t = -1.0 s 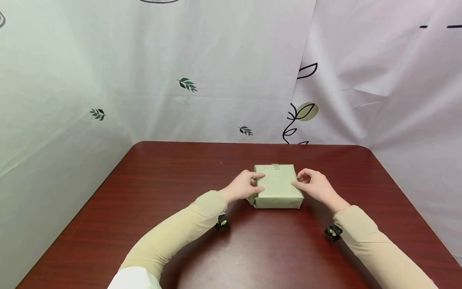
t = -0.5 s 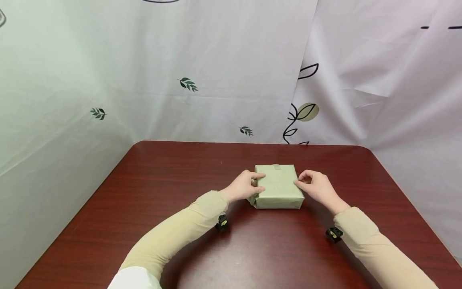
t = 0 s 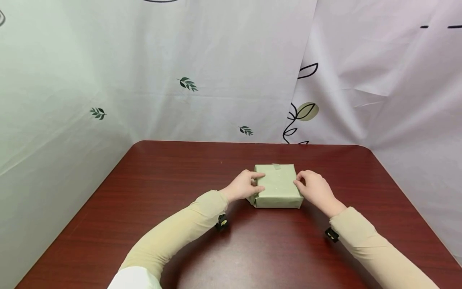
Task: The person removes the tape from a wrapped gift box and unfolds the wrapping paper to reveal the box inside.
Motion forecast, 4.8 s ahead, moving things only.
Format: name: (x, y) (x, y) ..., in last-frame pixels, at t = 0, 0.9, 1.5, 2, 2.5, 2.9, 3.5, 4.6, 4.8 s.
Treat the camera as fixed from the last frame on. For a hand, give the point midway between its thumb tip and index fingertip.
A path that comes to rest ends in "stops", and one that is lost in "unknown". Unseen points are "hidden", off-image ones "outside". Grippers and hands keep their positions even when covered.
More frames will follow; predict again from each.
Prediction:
right hand: (295, 184) (302, 182) (309, 185) (320, 192) (323, 187) (310, 175) (290, 178) stops

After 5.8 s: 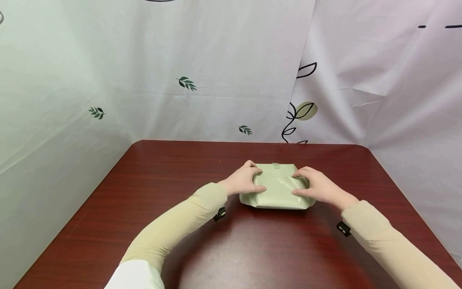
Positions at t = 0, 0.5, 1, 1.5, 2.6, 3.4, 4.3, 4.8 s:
green wrapping paper with peach inside: (277, 187) (279, 189) (280, 191) (281, 196) (281, 202) (278, 216) (280, 213) (280, 211)
right hand: (291, 187) (292, 192) (294, 198) (301, 214) (305, 248) (312, 267) (298, 219) (293, 197)

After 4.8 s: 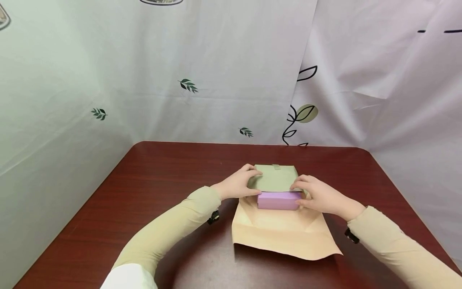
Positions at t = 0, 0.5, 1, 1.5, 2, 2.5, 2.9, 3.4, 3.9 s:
green wrapping paper with peach inside: (280, 214) (280, 213) (280, 213) (280, 212) (280, 211) (280, 208) (280, 205) (278, 203) (278, 201)
left hand: (260, 184) (255, 181) (257, 171) (254, 161) (254, 158) (254, 161) (250, 169) (246, 175) (245, 181)
right hand: (293, 199) (291, 201) (292, 201) (292, 190) (295, 169) (296, 166) (300, 169) (300, 174) (300, 178)

